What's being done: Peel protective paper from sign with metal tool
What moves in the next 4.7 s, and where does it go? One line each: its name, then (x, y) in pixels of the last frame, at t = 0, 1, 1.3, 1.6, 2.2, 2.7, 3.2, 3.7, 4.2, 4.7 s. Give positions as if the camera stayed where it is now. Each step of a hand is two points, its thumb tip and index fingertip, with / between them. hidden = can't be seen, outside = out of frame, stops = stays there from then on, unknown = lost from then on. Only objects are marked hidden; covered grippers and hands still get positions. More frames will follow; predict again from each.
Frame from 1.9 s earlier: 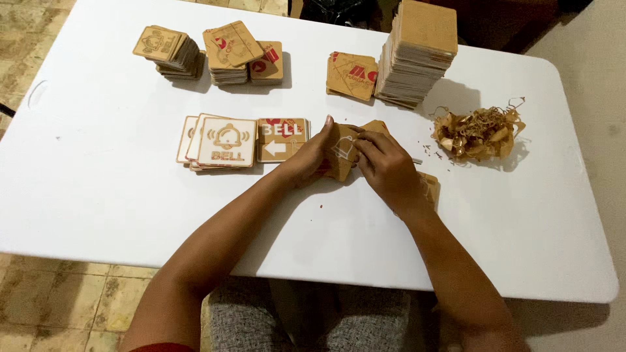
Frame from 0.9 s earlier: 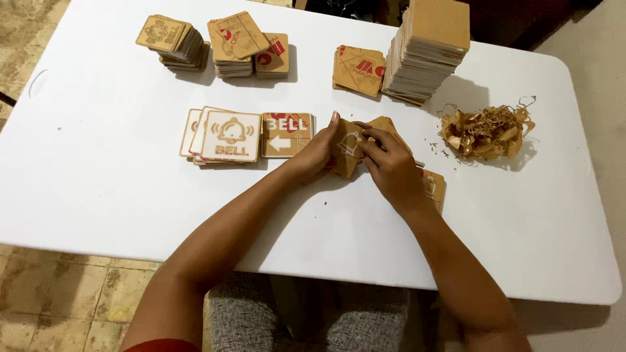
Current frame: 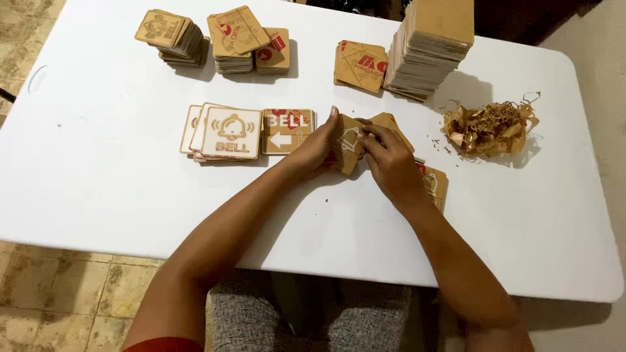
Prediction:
thin metal tool: (393, 147) (385, 145) (388, 146) (395, 149) (392, 148) (401, 150) (518, 159) (456, 154) (389, 148) (384, 149)
right hand: (366, 145)/(357, 139) (364, 149)/(353, 139) (366, 147)/(352, 134) (370, 145)/(355, 128) (368, 145)/(355, 130) (375, 150)/(362, 142) (493, 138)/(492, 127) (419, 137)/(411, 121) (360, 145)/(356, 137) (360, 149)/(353, 137)

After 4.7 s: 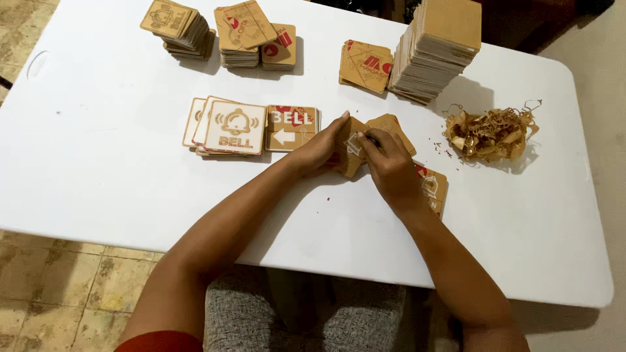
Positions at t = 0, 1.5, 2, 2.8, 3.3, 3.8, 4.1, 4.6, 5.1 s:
thin metal tool: (389, 150) (391, 150) (392, 151) (390, 150) (391, 149) (443, 158) (478, 164) (525, 171) (398, 148)
right hand: (365, 149)/(359, 137) (364, 148)/(357, 136) (364, 148)/(358, 139) (365, 147)/(358, 138) (364, 149)/(357, 135) (383, 142)/(376, 132) (483, 132)/(482, 115) (495, 142)/(509, 113) (370, 149)/(362, 138)

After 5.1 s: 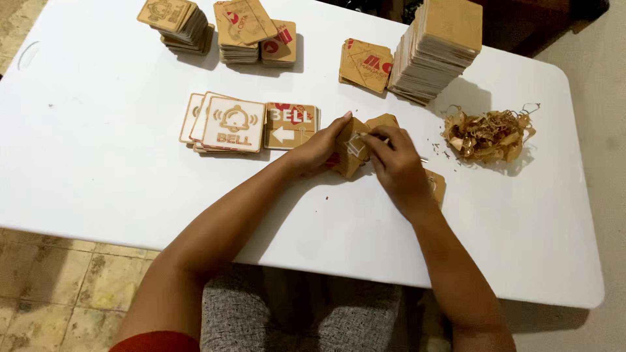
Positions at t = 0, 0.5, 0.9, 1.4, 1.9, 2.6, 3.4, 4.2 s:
right hand: (370, 148)/(361, 137) (363, 150)/(355, 138) (362, 150)/(354, 141) (364, 147)/(354, 137) (362, 151)/(350, 132) (361, 151)/(354, 144) (358, 152)/(352, 147) (370, 143)/(362, 135)

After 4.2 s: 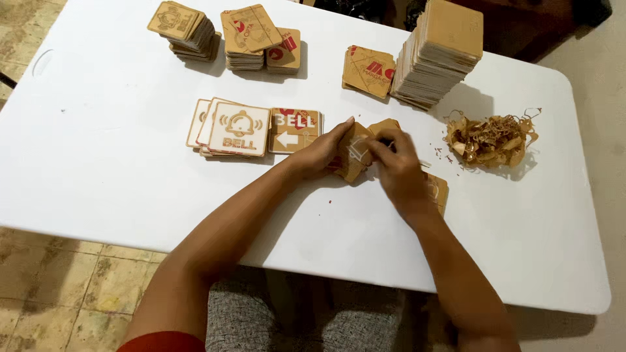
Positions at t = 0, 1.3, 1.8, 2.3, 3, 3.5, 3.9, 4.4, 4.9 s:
thin metal tool: (400, 153) (518, 168) (398, 158) (403, 159) (392, 162) (395, 160) (398, 160) (525, 169) (462, 166)
left hand: (361, 119)/(372, 144) (341, 104)/(382, 126) (344, 95)/(378, 120) (343, 100)/(379, 119) (339, 100)/(378, 117) (347, 105)/(372, 130) (352, 97)/(376, 128) (343, 105)/(375, 126) (345, 105)/(375, 131)
right hand: (373, 147)/(365, 139) (491, 142)/(493, 116) (367, 168)/(362, 162) (371, 164)/(364, 163) (368, 169)/(358, 163) (369, 169)/(359, 161) (368, 173)/(357, 163) (502, 153)/(493, 128) (426, 138)/(419, 127)

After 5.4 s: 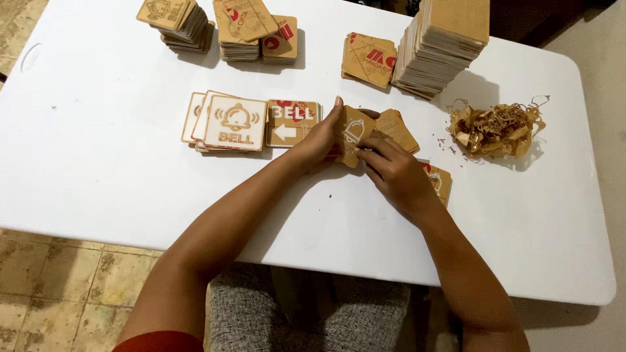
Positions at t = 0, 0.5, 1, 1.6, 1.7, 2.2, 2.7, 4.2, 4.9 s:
right hand: (366, 164)/(356, 155) (364, 164)/(354, 158) (364, 165)/(354, 158) (365, 166)/(352, 155) (365, 167)/(352, 155) (364, 167)/(351, 156) (393, 150)/(381, 138) (367, 158)/(359, 150) (356, 160)/(350, 154)

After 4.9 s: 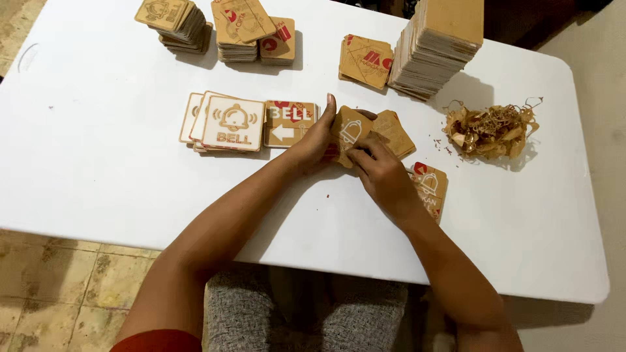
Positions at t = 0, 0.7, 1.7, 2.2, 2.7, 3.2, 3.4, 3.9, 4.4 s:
thin metal tool: (383, 160) (381, 161) (516, 169) (509, 169) (450, 164) (386, 158) (389, 158) (396, 158) (403, 158)
left hand: (335, 90)/(377, 118) (327, 88)/(372, 115) (322, 93)/(376, 119) (322, 93)/(375, 119) (318, 93)/(373, 119) (314, 95)/(379, 121) (323, 94)/(373, 120) stops
right hand: (354, 161)/(347, 155) (352, 158)/(342, 151) (489, 143)/(480, 128) (480, 138)/(480, 127) (454, 135)/(448, 117) (352, 158)/(349, 152) (364, 152)/(360, 146) (482, 139)/(473, 117) (369, 155)/(362, 147)

